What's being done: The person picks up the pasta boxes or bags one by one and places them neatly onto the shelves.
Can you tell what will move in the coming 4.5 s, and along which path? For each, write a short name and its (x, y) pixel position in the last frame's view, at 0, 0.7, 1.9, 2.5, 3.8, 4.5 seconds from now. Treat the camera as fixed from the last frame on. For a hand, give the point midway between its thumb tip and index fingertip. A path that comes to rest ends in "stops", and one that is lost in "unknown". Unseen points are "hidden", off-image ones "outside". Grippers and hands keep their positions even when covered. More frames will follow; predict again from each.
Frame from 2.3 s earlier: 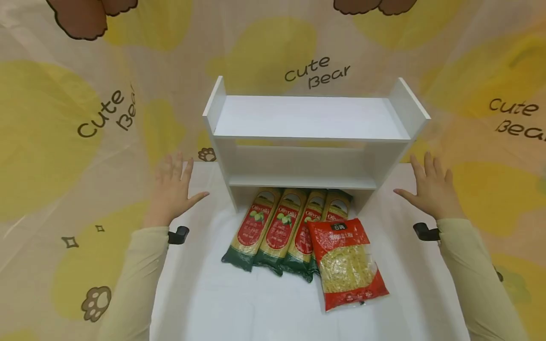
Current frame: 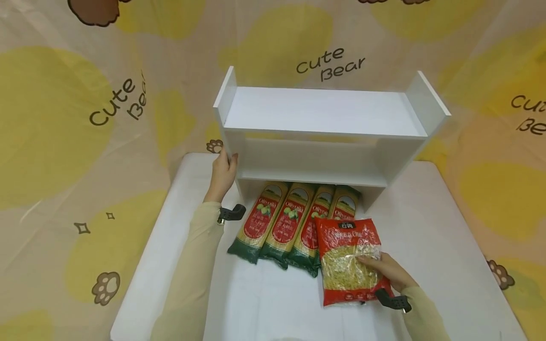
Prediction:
red bag of fusilli pasta: (351, 261) (350, 258) (355, 224) (353, 198) (301, 112) (272, 107)
right hand: (356, 257) (353, 251) (366, 219) (368, 189) (315, 93) (284, 94)

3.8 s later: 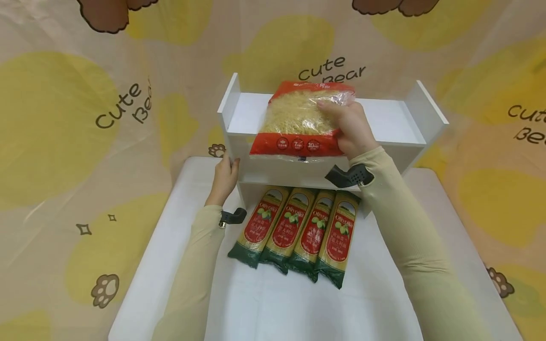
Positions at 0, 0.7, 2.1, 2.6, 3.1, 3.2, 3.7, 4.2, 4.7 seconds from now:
red bag of fusilli pasta: (303, 117) (275, 112) stops
right hand: (317, 99) (287, 100) (323, 125) (338, 160) (346, 189) (346, 194) (357, 219) (360, 243) (356, 254)

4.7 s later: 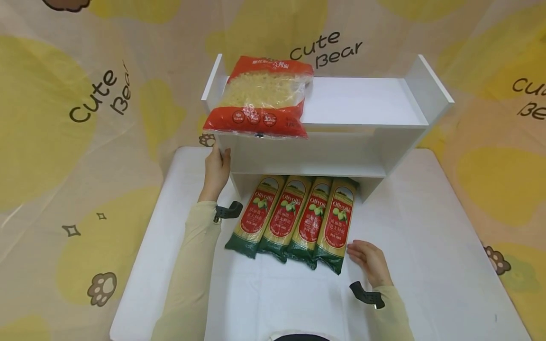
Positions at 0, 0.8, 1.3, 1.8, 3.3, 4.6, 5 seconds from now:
green Olivoila spaghetti pack: (337, 224) (337, 224) (336, 224) (336, 224) (343, 235) (344, 242) (347, 242)
right hand: (354, 241) (345, 240) (339, 239) (335, 235) (339, 237) (339, 243) (343, 245)

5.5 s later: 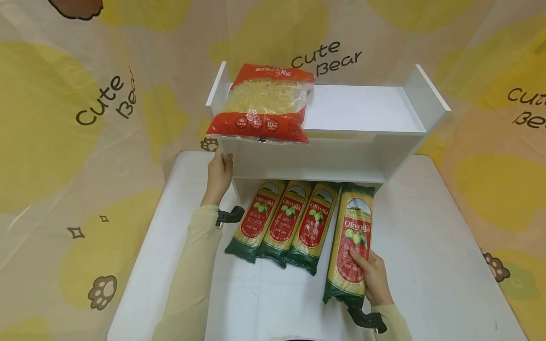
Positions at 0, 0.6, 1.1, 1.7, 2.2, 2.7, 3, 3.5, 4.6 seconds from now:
green Olivoila spaghetti pack: (352, 245) (358, 255) (366, 253) (368, 225) (368, 185) (354, 151) (348, 148) (343, 131) (338, 123)
right hand: (348, 248) (356, 257) (364, 258) (368, 234) (368, 198) (354, 152) (349, 143) (344, 128) (349, 156)

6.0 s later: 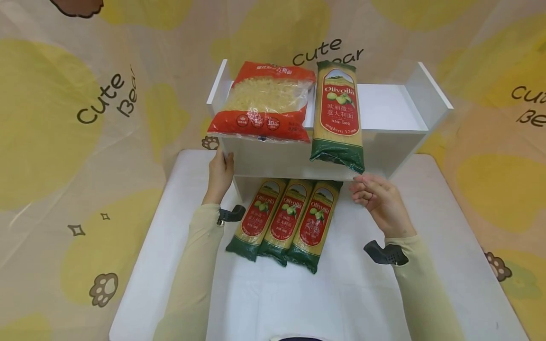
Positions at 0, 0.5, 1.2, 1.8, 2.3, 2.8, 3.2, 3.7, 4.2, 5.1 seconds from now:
green Olivoila spaghetti pack: (314, 225) (314, 225) (314, 225) (314, 225) (313, 225) (313, 225) (314, 226) (316, 226) (320, 228) (324, 239)
right hand: (356, 181) (345, 209) (328, 233) (322, 235) (319, 234) (318, 232) (314, 231) (314, 235) (316, 238) (323, 248)

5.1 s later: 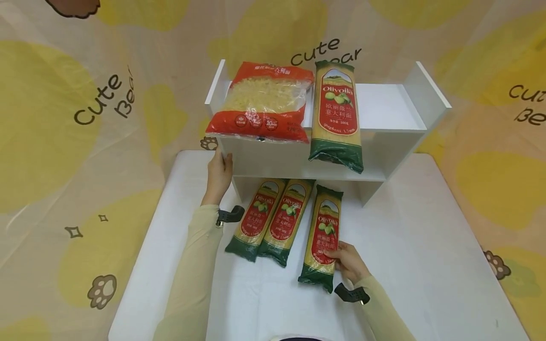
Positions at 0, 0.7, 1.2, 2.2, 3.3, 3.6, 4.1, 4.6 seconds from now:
green Olivoila spaghetti pack: (323, 239) (343, 247) (367, 252) (404, 234) (392, 181) (393, 166) hidden hidden
right hand: (323, 247) (344, 255) (369, 260) (409, 260) (399, 197) (401, 177) unknown

